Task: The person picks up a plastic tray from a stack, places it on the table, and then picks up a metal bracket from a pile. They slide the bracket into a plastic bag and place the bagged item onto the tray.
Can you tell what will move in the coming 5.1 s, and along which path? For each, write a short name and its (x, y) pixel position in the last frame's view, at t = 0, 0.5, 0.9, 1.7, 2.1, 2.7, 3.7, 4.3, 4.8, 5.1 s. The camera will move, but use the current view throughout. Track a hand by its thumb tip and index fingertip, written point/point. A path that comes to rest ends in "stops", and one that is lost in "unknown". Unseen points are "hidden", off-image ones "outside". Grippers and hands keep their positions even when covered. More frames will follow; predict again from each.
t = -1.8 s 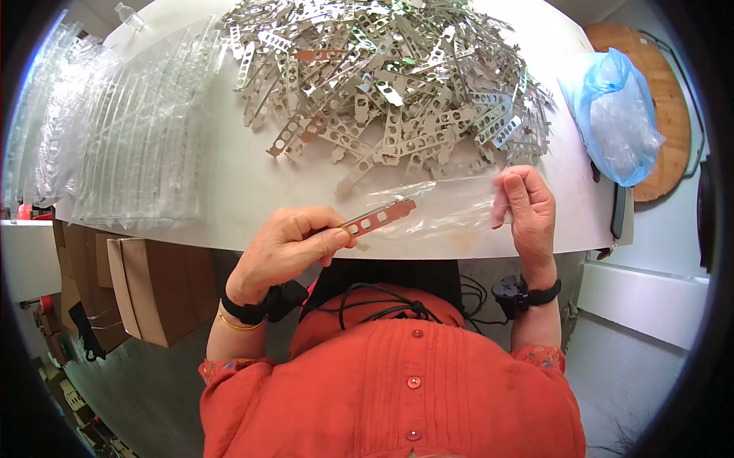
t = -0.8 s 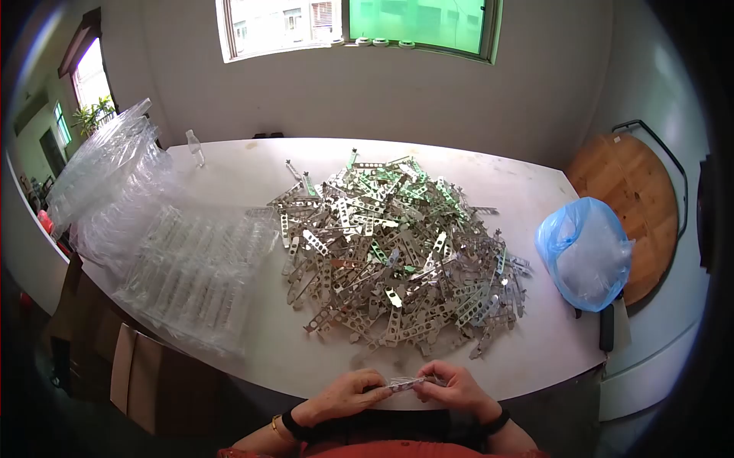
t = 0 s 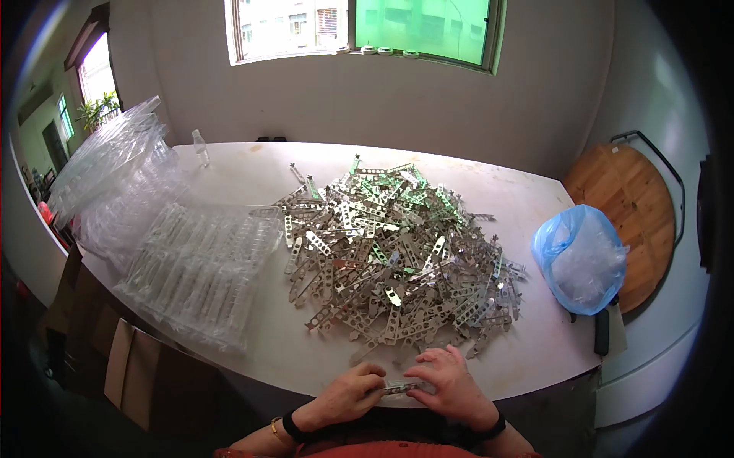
perforated metal bracket: (401, 388) (392, 395) (401, 382) (389, 349) (412, 351) (418, 354) (415, 357) (418, 362) (422, 369) (424, 370)
small clear plastic bag: (401, 387) (392, 395) (401, 383) (405, 339) (422, 339) (431, 341) (413, 353) (415, 366) (417, 371) (419, 373)
left hand: (383, 393)/(382, 388) (385, 397)/(384, 392) (389, 385)/(385, 381) (374, 359)/(380, 365) (383, 365)/(390, 368) (390, 370)/(396, 370) (387, 372)/(395, 363) (388, 377)/(392, 373) (396, 381)/(396, 381) (395, 378)/(398, 378)
right hand: (410, 391)/(412, 376) (397, 403)/(398, 390) (405, 393)/(403, 377) (405, 377)/(404, 368) (424, 361)/(416, 363) (427, 362)/(422, 363) (401, 379)/(394, 380) (419, 388)/(414, 380) (443, 360)/(431, 357) (438, 365)/(431, 362)

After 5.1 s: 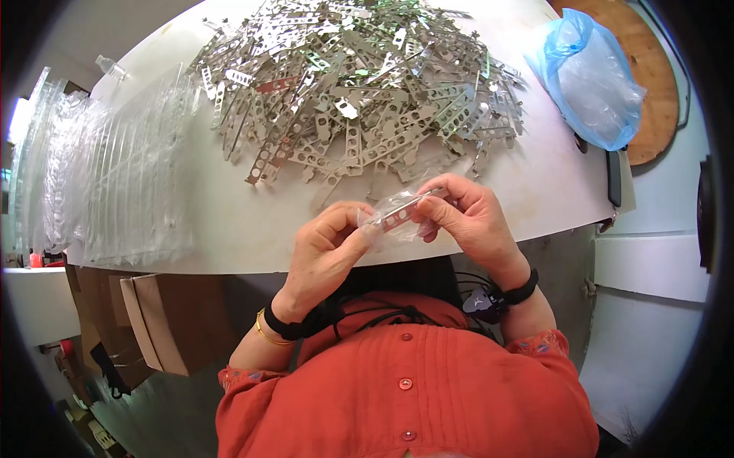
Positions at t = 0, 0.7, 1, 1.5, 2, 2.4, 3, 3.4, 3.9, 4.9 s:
perforated metal bracket: (407, 211) (411, 193) (408, 200) (405, 206) (398, 207) (410, 199) (398, 219) (395, 211) (401, 222) (351, 236)
small clear plastic bag: (401, 216) (406, 198) (402, 204) (397, 210) (395, 211) (395, 202) (394, 223) (395, 220) (400, 230) (352, 245)
left hand: (369, 230)/(374, 229) (350, 219)/(354, 208) (365, 231)/(361, 222) (352, 228)/(348, 225) (346, 216)/(345, 207) (319, 207)/(323, 203) (371, 230)/(361, 204) (375, 232)/(362, 240) (380, 240)/(364, 242) (325, 254)/(313, 253)
right hand: (426, 202)/(417, 198) (451, 182)/(441, 180) (445, 192)/(438, 188) (445, 200)/(438, 195) (438, 199)/(431, 195) (452, 192)/(444, 190) (423, 215)/(415, 206) (413, 208)/(405, 201) (413, 221)/(411, 215) (374, 228)/(380, 225)

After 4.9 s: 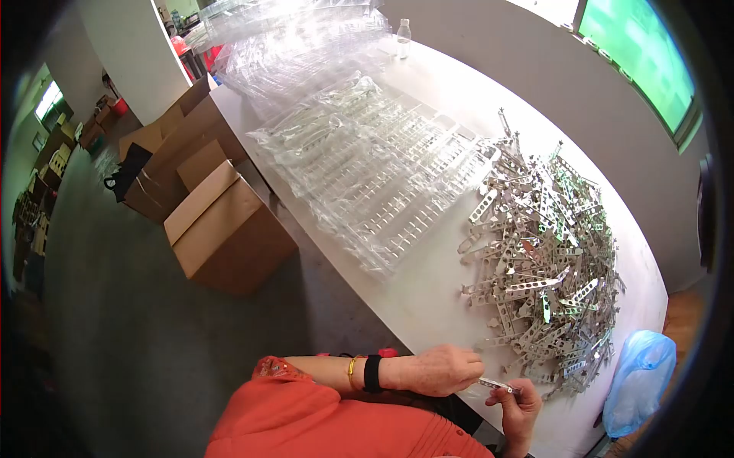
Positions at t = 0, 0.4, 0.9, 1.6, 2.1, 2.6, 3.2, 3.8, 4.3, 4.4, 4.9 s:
perforated metal bracket: (491, 384) (484, 385) (494, 358) (364, 76) (381, 82) (380, 89) (379, 99) (380, 98) (371, 105) stops
small clear plastic bag: (486, 388) (482, 389) (504, 366) (366, 78) (382, 84) (381, 91) (380, 100) (380, 99) (371, 105) stops
left hand: (472, 381)/(467, 375) (462, 383)/(458, 379) (462, 358)/(468, 354) (346, 88)/(346, 90) (361, 87)/(361, 87) (359, 95)/(359, 95) (361, 98)/(356, 98) (368, 101)/(362, 98) (484, 213)/(486, 201) (481, 301)/(487, 294) (464, 335)/(458, 333)
right hand: (502, 389)/(504, 389) (493, 391)/(497, 391) (509, 398)/(522, 378) (534, 391)/(532, 387) (538, 392)/(536, 388) (539, 391)/(537, 389) (539, 392)/(537, 389) (538, 391)/(537, 389) (537, 392)/(537, 387) (538, 392)/(537, 388) (539, 418)/(549, 412)

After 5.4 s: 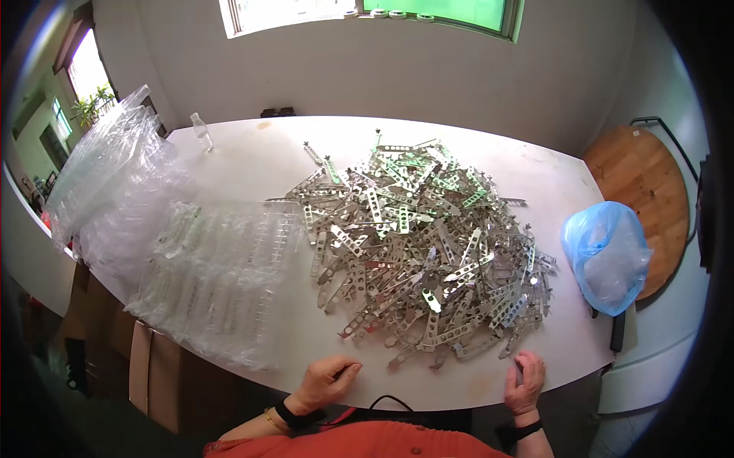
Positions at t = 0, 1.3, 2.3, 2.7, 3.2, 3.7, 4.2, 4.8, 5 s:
right hand: (513, 370)/(519, 360) (512, 378)/(520, 361) outside outside (505, 453)/(508, 451) outside/(522, 457) outside outside outside

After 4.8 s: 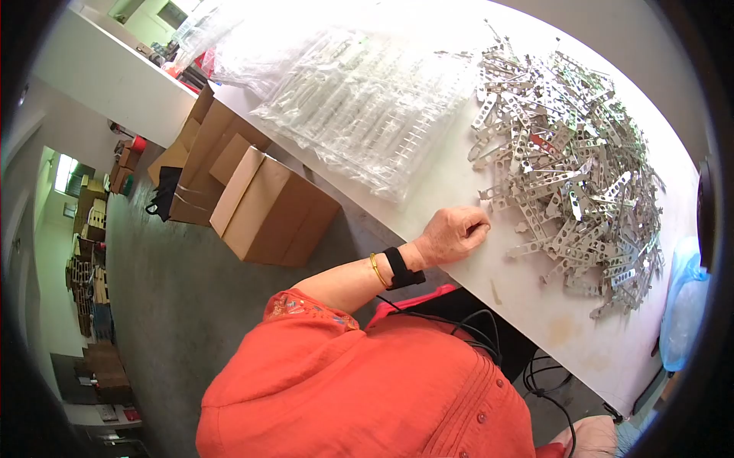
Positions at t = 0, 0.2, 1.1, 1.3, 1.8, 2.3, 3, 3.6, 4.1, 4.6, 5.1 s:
perforated metal bracket: hidden hidden hidden hidden hidden hidden hidden hidden hidden (531, 193) (556, 182)
left hand: (482, 229)/(483, 226) (483, 229)/(484, 227) (484, 230)/(484, 229) (486, 232)/(485, 231) (484, 229)/(484, 230) (486, 231)/(485, 231) (484, 231)/(483, 230) (485, 230)/(487, 228) (484, 229)/(487, 226) (507, 208)/(506, 209) (540, 189)/(535, 182)

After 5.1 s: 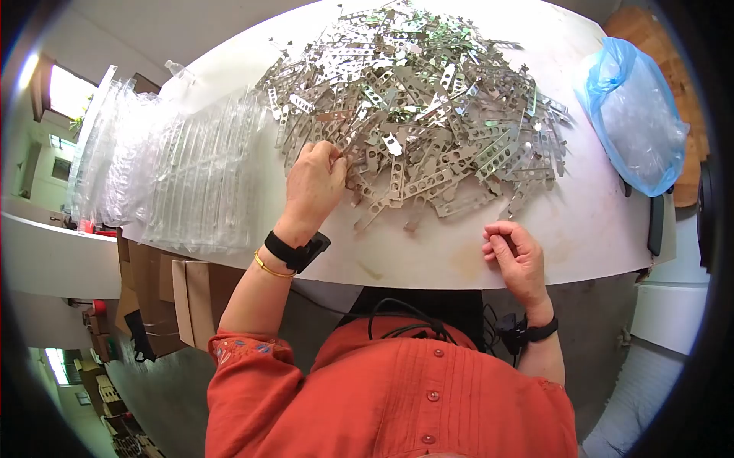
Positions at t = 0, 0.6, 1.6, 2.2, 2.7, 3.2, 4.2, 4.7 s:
perforated metal bracket: (353, 140) (352, 126) (415, 260) (408, 250) stops
left hand: (339, 159)/(334, 156) (337, 147)/(335, 152) (387, 261)/(390, 268) (372, 253)/(380, 239) (371, 249)/(381, 235) (370, 249)/(380, 235) (365, 243)/(385, 233) (366, 243)/(377, 251)
right hand: (495, 238)/(490, 230) (495, 237)/(490, 231) (448, 254)/(447, 242) (451, 246)/(452, 239) (450, 254)/(451, 243) (449, 258)/(450, 244) (450, 250)/(451, 250) (447, 256)/(448, 242)

